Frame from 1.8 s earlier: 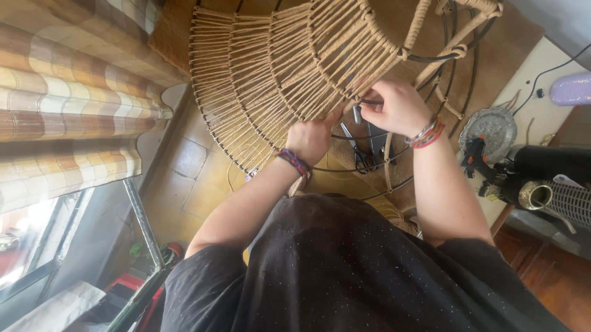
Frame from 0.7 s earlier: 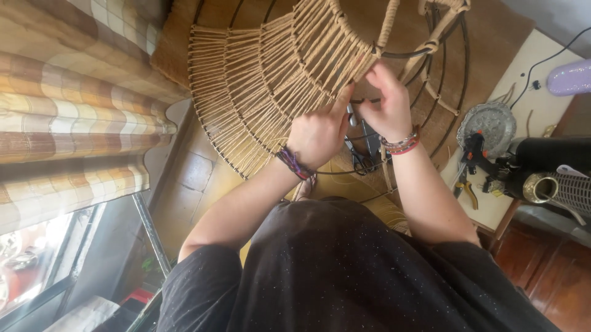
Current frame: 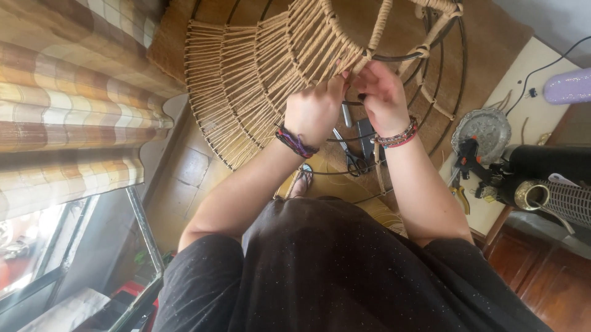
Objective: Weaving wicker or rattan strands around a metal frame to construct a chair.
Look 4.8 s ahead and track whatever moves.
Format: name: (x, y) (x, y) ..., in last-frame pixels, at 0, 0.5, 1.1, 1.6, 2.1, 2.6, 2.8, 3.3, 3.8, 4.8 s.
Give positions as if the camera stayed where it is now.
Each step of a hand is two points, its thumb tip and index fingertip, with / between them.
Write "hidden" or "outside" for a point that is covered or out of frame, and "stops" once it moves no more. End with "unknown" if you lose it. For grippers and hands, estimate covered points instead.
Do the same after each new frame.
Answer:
loose tan wicker strand: (349, 77) (309, 145) (321, 162) (304, 196) (309, 168) (299, 194) (306, 189) (311, 178) (314, 182) (311, 175)
left hand: (348, 81)/(336, 95) (302, 145)/(306, 155) (308, 173)/(305, 174) (311, 159)/(319, 173) (309, 164)/(312, 170) (307, 155)/(315, 177) (316, 165)/(306, 174) (308, 170)/(297, 175) (306, 176)/(293, 172) (303, 172)/(292, 164)
right hand: (362, 100)/(351, 62) (357, 97)/(356, 93) (349, 125)/(348, 126) (309, 217)/(310, 222) (320, 159)/(320, 159) (302, 213)/(306, 215) (305, 208)/(307, 203) (312, 202)/(308, 200) (320, 185)/(320, 167) (327, 185)/(318, 171)

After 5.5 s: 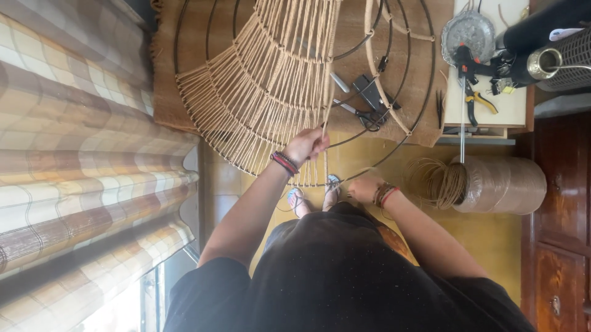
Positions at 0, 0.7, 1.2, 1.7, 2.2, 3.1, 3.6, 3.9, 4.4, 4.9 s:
loose tan wicker strand: (327, 152) (325, 124) (322, 100) (322, 106) (320, 135) (318, 135) (321, 121) (321, 118) (321, 117) (327, 97)
left hand: (325, 134)/(329, 149) (321, 132)/(327, 133) (331, 115)/(337, 113) (317, 119)/(327, 126) (313, 142)/(322, 144) (310, 153)/(315, 129) (317, 149)/(315, 126) (318, 143)/(317, 122) (326, 136)/(324, 131) (320, 104)/(322, 105)
right hand: (349, 189)/(350, 187) (349, 82)/(355, 62) (331, 60)/(331, 52) (325, 59)/(331, 53) (328, 67)/(326, 51) (351, 77)/(342, 70) (332, 96)/(333, 93) (322, 107)/(318, 100) (328, 78)/(329, 79) (330, 77)/(331, 79)

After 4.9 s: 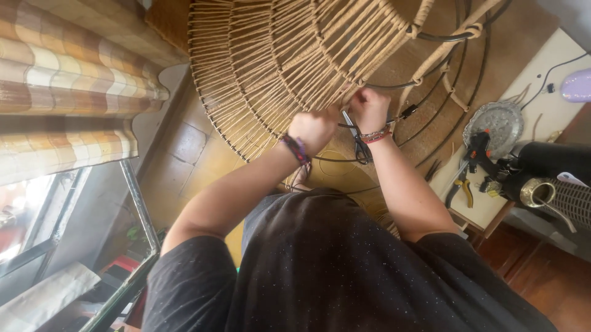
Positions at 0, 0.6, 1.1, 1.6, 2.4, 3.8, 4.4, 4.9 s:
loose tan wicker strand: (340, 111) (315, 167) (293, 212) (288, 203) (316, 180) (286, 210) (297, 209) (299, 171)
left hand: (328, 117)/(329, 120) (300, 179)/(297, 185) (302, 185)/(308, 195) (294, 180)/(299, 189) (289, 190)/(288, 180) (292, 187)/(298, 196) (275, 189)/(284, 173) (287, 181)/(296, 170)
right hand: (356, 90)/(355, 93) (354, 133)/(345, 131) (295, 231)/(295, 236) (294, 219)/(296, 222) (315, 201)/(303, 193) (293, 231)/(291, 238) (313, 223)/(312, 218) (351, 179)/(338, 173)

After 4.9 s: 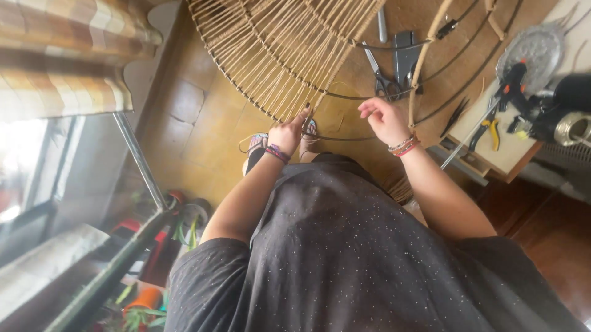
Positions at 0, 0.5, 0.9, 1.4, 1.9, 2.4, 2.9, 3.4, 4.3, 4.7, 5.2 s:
loose tan wicker strand: (312, 111) (315, 94) (323, 86) (327, 69) (303, 137) (287, 168) (305, 163) (301, 156) (305, 157) (306, 153) (289, 149)
left hand: (299, 122)/(309, 110) (308, 115)/(315, 93) (317, 111)/(316, 95) (323, 82)/(327, 76) (292, 152)/(290, 157) (291, 146)/(295, 144) (294, 147)/(294, 148) (292, 150)/(292, 149) (290, 153)/(285, 151) (294, 160)/(289, 160) (290, 152)/(290, 160)
right hand: (372, 114)/(359, 108) (323, 72)/(319, 76) (323, 56)/(316, 55) (331, 50)/(328, 52) (326, 120)/(313, 131) (299, 186)/(301, 186) (309, 163)/(300, 161) (307, 162)/(301, 162) (311, 159)/(306, 151) (300, 167)/(298, 162) (308, 165)/(297, 144)

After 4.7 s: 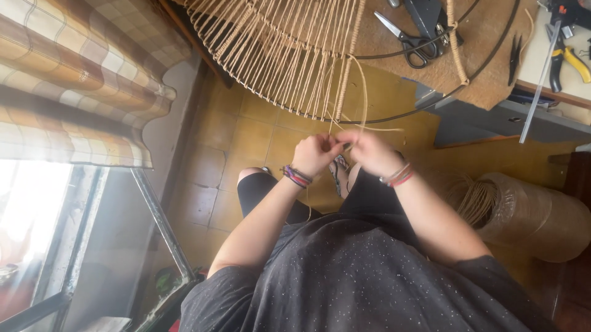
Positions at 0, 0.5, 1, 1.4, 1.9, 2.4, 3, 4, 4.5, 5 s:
loose tan wicker strand: (356, 134) (334, 133) (339, 138) (352, 143) (335, 138) (325, 163) (328, 138) (325, 123) (341, 100) (335, 151)
left hand: (343, 147)/(336, 152) (335, 136)/(337, 151) (334, 139)/(342, 142) (336, 148)/(331, 148) (326, 140)/(335, 142) (329, 134)/(334, 134) (331, 137)/(331, 140) (324, 114)/(323, 112) (344, 90)/(341, 88) (312, 135)/(319, 128)
right hand: (353, 153)/(349, 150) (364, 143)/(341, 124) (363, 136)/(361, 145) (373, 120)/(358, 101) (354, 166)/(343, 167) (351, 175)/(343, 170) (366, 127)/(356, 125) (328, 126)/(343, 130) (344, 103)/(346, 98) (342, 156)/(337, 166)

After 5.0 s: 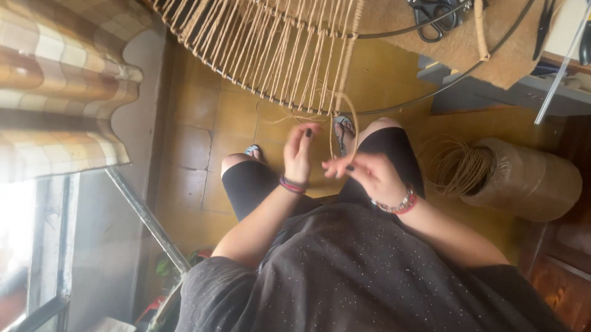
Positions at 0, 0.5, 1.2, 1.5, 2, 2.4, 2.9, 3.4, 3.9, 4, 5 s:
loose tan wicker strand: (334, 152) (334, 173) (332, 175) (334, 154) (327, 150) (344, 151) (324, 166) (337, 166) (342, 169) (341, 176) (323, 147)
left hand: (307, 129)/(314, 121) (327, 145)/(337, 151) (327, 163)/(325, 176) (322, 158)/(326, 160) (326, 154)/(320, 169) (323, 154)/(327, 164) (323, 156)/(325, 156) (329, 165)/(321, 172) (329, 163)/(318, 167) (321, 160)/(313, 159) (319, 150)/(329, 164)
right hand: (344, 165)/(339, 176) (369, 181)/(368, 184) (350, 186)/(349, 184) (351, 171)/(344, 171) (356, 127)/(348, 120) (389, 110)/(382, 120) (334, 197)/(337, 197) (345, 169)/(329, 146) (352, 169)/(336, 151) (361, 156)/(343, 145) (344, 146)/(333, 130)

